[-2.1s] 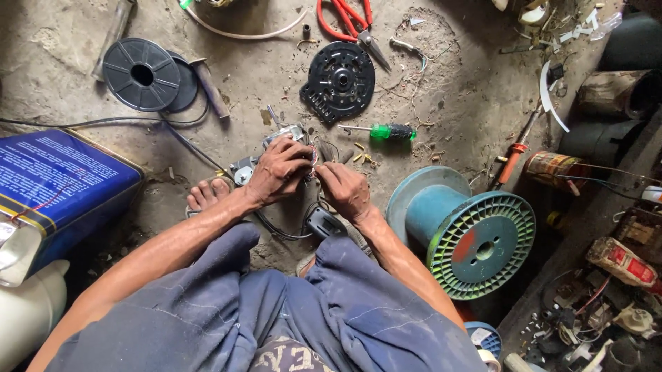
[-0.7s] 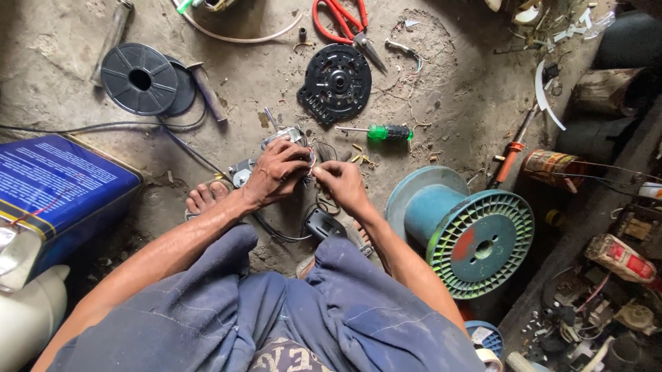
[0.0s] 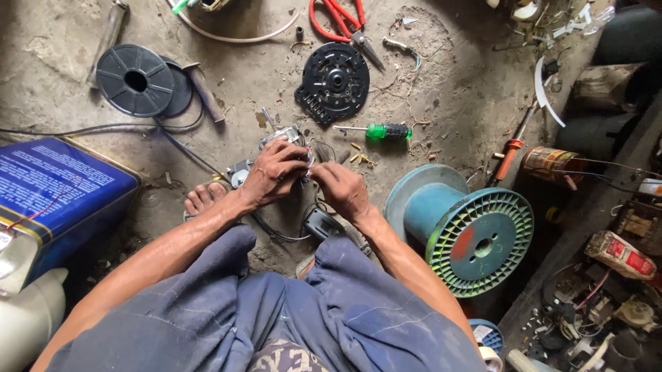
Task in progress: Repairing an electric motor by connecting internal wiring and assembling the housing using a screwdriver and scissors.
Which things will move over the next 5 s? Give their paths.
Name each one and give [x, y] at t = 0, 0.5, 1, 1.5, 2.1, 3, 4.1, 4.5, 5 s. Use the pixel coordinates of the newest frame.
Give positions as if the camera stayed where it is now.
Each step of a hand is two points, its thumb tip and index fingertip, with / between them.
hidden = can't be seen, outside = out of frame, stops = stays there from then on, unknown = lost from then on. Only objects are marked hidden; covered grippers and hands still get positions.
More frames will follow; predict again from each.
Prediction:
left hand: [307, 170]/[307, 167] [307, 173]/[307, 168] [307, 172]/[304, 161] [298, 165]/[299, 157] [298, 145]/[299, 137] [294, 188]/[299, 188] [306, 179]/[307, 178] stops
right hand: [314, 171]/[312, 170] [311, 166]/[314, 168] [305, 140]/[307, 136] [321, 134]/[320, 133] [329, 143]/[331, 143] [333, 183]/[333, 184] [316, 181]/[315, 180] stops

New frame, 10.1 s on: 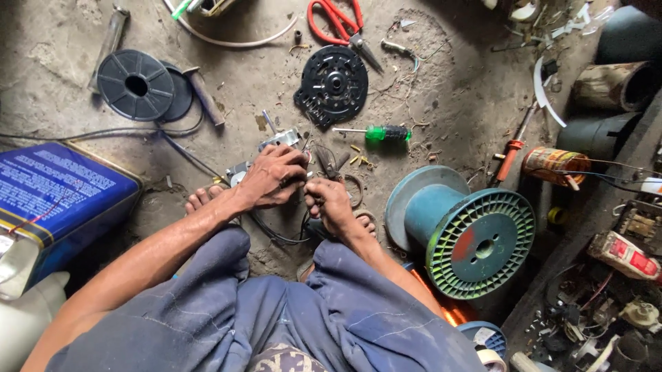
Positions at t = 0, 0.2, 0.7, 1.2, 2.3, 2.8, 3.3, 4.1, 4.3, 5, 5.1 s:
small silver electric motor: [281, 148] [281, 153] [284, 149] [284, 150] [290, 164] stops
worn dark scissors with red grips: [335, 176] [335, 176] [335, 176] [335, 176] [335, 176] [335, 176] [335, 176] [335, 176] [335, 176] [368, 173] [408, 142]
roll of black electrical tape: hidden hidden hidden hidden hidden hidden hidden [378, 195] [335, 177] [282, 142] [286, 149]
left hand: [304, 183]/[302, 179] [304, 186]/[301, 182] [299, 183]/[306, 177] [305, 182]/[305, 180] [276, 185]/[289, 126] [285, 169]/[292, 126] [100, 353]/[141, 351] [359, 202]/[375, 189] [317, 193]/[326, 171] [279, 155]/[280, 146] [280, 157]/[282, 150]
right hand: [311, 183]/[308, 188] [309, 188]/[306, 184] [314, 179]/[316, 189] [311, 183]/[309, 189] [487, 325]/[497, 309] unknown

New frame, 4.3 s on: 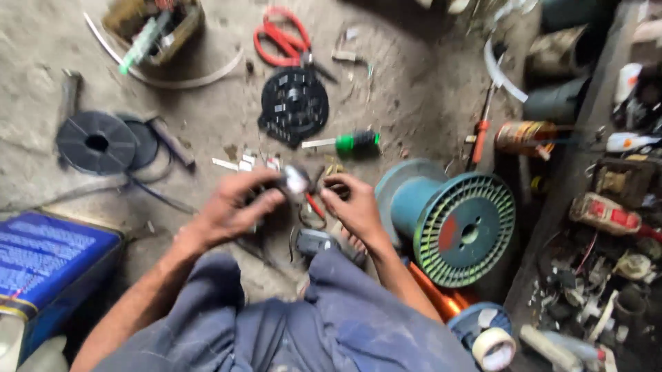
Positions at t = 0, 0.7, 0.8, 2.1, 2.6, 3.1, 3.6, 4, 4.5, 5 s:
bright red-handled scissors: [294, 48] [294, 48] [294, 48] [339, 198] [395, 169] [357, 191] [320, 209] [312, 233] [324, 216] [317, 230]
worn dark scissors with red grips: [311, 202] [340, 170] [371, 132] [389, 66] stops
roll of black electrical tape: [294, 182] [234, 158] [240, 164] [308, 129] [331, 157] [315, 188] [287, 214] [257, 168] hidden hidden
strip of black electrical tape: hidden hidden hidden hidden hidden hidden hidden [278, 201] [275, 198] [291, 212]
left hand: [279, 200]/[284, 178] [233, 172]/[233, 163] [235, 173]/[236, 165] [313, 150]/[316, 135] [325, 176]/[336, 169] [308, 198]/[315, 185] [281, 208]/[289, 203] [252, 158]/[256, 166] [273, 184]/[271, 181] [291, 207]/[292, 207]
right hand: [323, 195]/[325, 183] [338, 187]/[349, 179] [362, 159]/[374, 154] [314, 206]/[329, 203] [343, 185]/[367, 175] [317, 207]/[332, 194] [295, 230]/[308, 217] [296, 231]/[309, 231] [318, 232]/[334, 205] [311, 242]/[326, 221]

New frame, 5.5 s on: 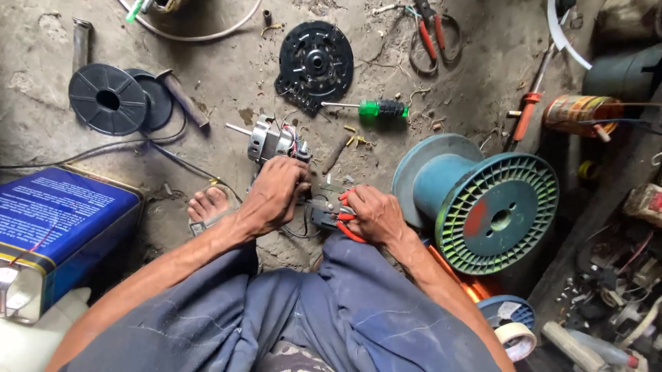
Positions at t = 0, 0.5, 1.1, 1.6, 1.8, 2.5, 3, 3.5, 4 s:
bright red-handled scissors: [340, 215] [335, 212] [352, 199] [367, 189] stops
strip of black electrical tape: [306, 196] [302, 197] [274, 166] [296, 187] [305, 174] [309, 161] stops
left hand: [311, 185]/[306, 180] [305, 190]/[302, 190] [267, 152]/[272, 155] [294, 186]/[296, 184] [284, 174]/[287, 166] [302, 165]/[303, 154] [299, 158]/[299, 158] [304, 156]/[301, 157] [305, 160]/[299, 158]
right hand: [347, 217]/[353, 206] [330, 219]/[344, 204] [366, 209]/[364, 196] [301, 196]/[298, 185] [310, 178]/[303, 173] [312, 163]/[310, 163] [311, 155]/[313, 164] [314, 164]/[318, 162] [311, 166]/[315, 160]

